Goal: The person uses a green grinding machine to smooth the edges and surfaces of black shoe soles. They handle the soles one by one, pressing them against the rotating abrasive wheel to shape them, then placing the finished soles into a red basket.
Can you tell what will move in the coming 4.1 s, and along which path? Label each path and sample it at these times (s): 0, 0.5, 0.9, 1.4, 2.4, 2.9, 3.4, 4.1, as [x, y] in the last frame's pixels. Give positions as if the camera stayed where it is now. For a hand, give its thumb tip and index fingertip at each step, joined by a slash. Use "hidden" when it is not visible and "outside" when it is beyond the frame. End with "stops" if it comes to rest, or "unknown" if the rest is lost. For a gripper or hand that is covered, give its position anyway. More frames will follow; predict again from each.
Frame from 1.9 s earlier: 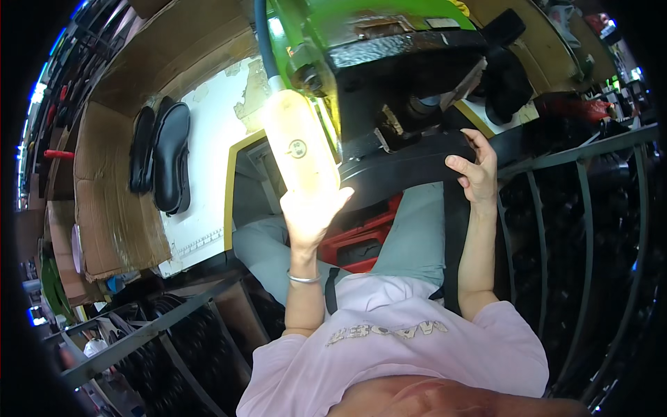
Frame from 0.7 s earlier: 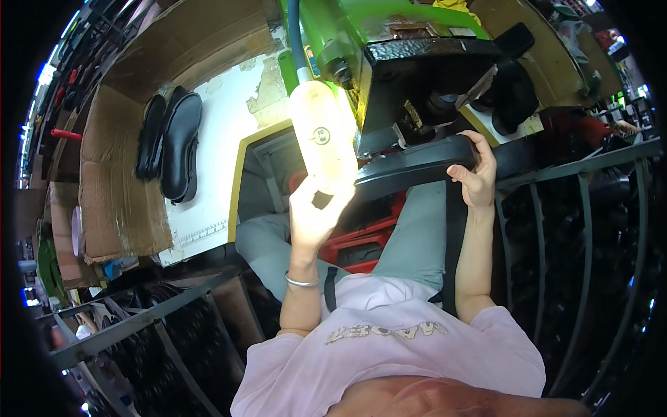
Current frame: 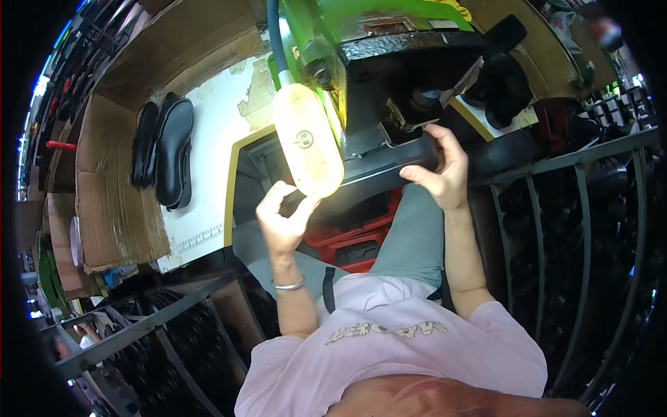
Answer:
black shoe sole: [362, 177] [362, 173] [344, 189] [346, 197] [213, 120] stops
black shoe sole: [173, 150] [173, 150] [173, 150] [173, 150] [158, 159] [274, 261] [387, 195] [410, 163]
left hand: [317, 198]/[305, 191] [345, 190]/[321, 182] [308, 207]/[286, 203] [330, 222]/[312, 226] [186, 195]/[177, 202] [279, 303]/[248, 298] [387, 187]/[371, 189] [383, 196]/[365, 174]
right hand: [402, 172]/[417, 131] [398, 172]/[416, 129] [360, 197]/[390, 158] [361, 197]/[389, 160] [269, 178]/[255, 154] [326, 216]/[319, 192] [380, 248]/[372, 223] [460, 132]/[460, 112]

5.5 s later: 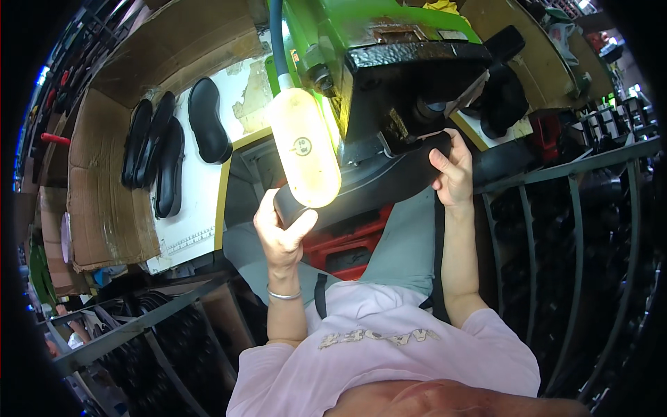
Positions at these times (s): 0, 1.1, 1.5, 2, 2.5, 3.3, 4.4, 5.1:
black shoe sole: [365, 182] [367, 179] [341, 206] [372, 198] [392, 190] [390, 174] [346, 198] [355, 186]
left hand: [314, 212]/[296, 195] [355, 189]/[331, 180] [325, 221]/[315, 210] [370, 184]/[361, 183] [376, 191]/[363, 173] [345, 203]/[335, 191] [293, 236]/[285, 224] [343, 206]/[319, 195]
right hand: [432, 149]/[436, 135] [395, 164]/[404, 150] [350, 194]/[360, 173] [349, 245]/[346, 211] [433, 209]/[437, 189] [444, 166]/[453, 128] [377, 191]/[398, 142] [388, 189]/[405, 149]

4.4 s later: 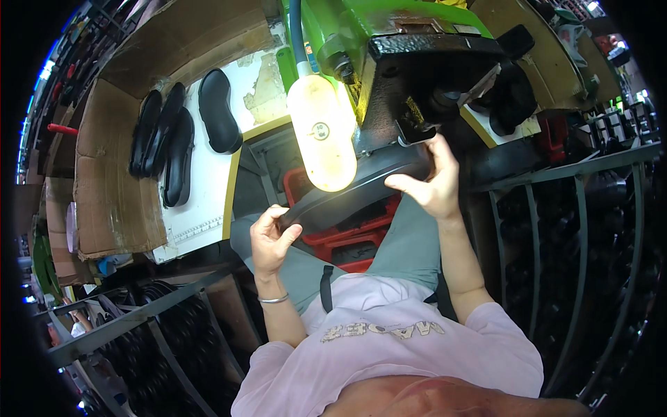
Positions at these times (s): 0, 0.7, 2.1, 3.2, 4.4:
black shoe sole: [356, 188] [366, 177] [365, 179] [212, 129] [214, 109]
black shoe sole: [178, 158] [178, 158] [178, 158] [178, 158] [378, 209]
left hand: [302, 226]/[294, 214] [353, 197]/[329, 185] [345, 195]/[317, 194] [195, 192]/[177, 189] [383, 218]/[362, 203]
right hand: [387, 182]/[408, 135] [397, 181]/[415, 142] [401, 187]/[417, 152] [254, 153]/[238, 146] [382, 243]/[378, 223]

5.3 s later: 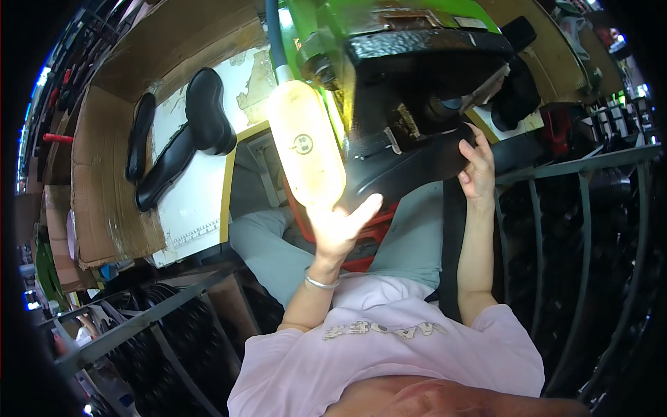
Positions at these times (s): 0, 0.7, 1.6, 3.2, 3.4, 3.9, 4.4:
black shoe sole: [409, 167] [355, 197] [363, 182] [419, 177] [398, 170] [382, 176] [407, 163]
left hand: [371, 197]/[353, 176] [303, 234]/[290, 205] [345, 186]/[328, 195] [374, 179]/[366, 168] [348, 190]/[336, 170] [332, 202]/[316, 194] [367, 177]/[348, 164]
right hand: [462, 143]/[463, 123] [410, 162]/[425, 135] [394, 176]/[404, 154] [476, 154]/[480, 140] [458, 131]/[464, 108] [438, 157]/[455, 110] [467, 134]/[474, 94]

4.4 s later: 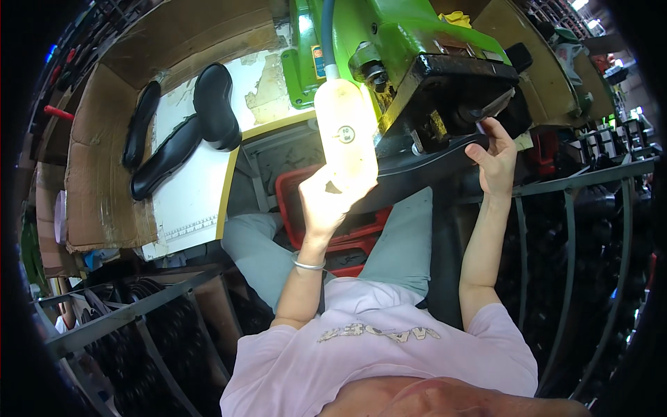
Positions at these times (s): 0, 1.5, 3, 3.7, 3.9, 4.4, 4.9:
black shoe sole: [412, 170] [414, 173] [400, 178] [400, 179] [419, 173] [391, 181] [397, 184]
left hand: [372, 182]/[354, 168] [358, 190]/[354, 178] [343, 195]/[338, 185] [340, 184]/[337, 181] [362, 175]/[358, 168] [314, 189]/[318, 190] [302, 171]/[309, 173]
right hand: [466, 148]/[474, 112] [478, 146]/[487, 117] [458, 170]/[469, 127] [459, 163]/[469, 121] [481, 150]/[487, 114] [450, 176]/[460, 131] [465, 193]/[476, 154]

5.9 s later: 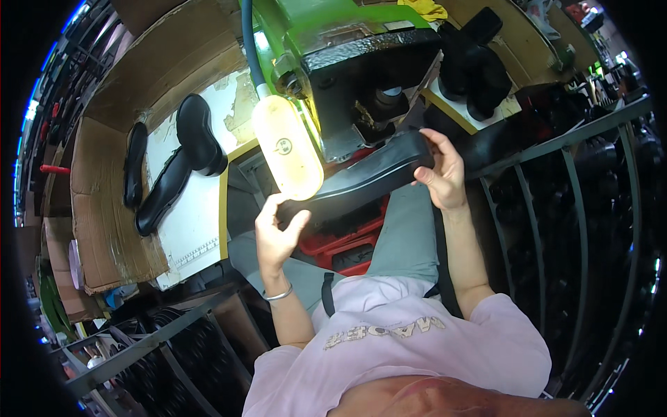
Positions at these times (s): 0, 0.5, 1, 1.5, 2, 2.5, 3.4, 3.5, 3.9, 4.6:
black shoe sole: [360, 181] [365, 169] [328, 191] [337, 188] [331, 208] [247, 201] [232, 109] stops
black shoe sole: [164, 191] [164, 191] [164, 191] [164, 191] [164, 191] [164, 191] [251, 284] [313, 266] [373, 202] [400, 165]
left hand: [313, 215]/[298, 196] [358, 179]/[323, 172] [307, 205]/[276, 199] [327, 205]/[293, 192] [331, 222]/[312, 215] [184, 213]/[169, 213] [278, 312]/[257, 322] [318, 283]/[283, 264] [380, 181]/[369, 165] [371, 197]/[354, 179]
right hand: [416, 171]/[419, 132] [414, 154]/[415, 119] [367, 195]/[378, 152] [368, 192]/[382, 153] [335, 206]/[354, 170] [302, 220]/[288, 221] [320, 255]/[314, 193] [334, 255]/[325, 204] [369, 255]/[356, 229] [450, 141]/[449, 127]

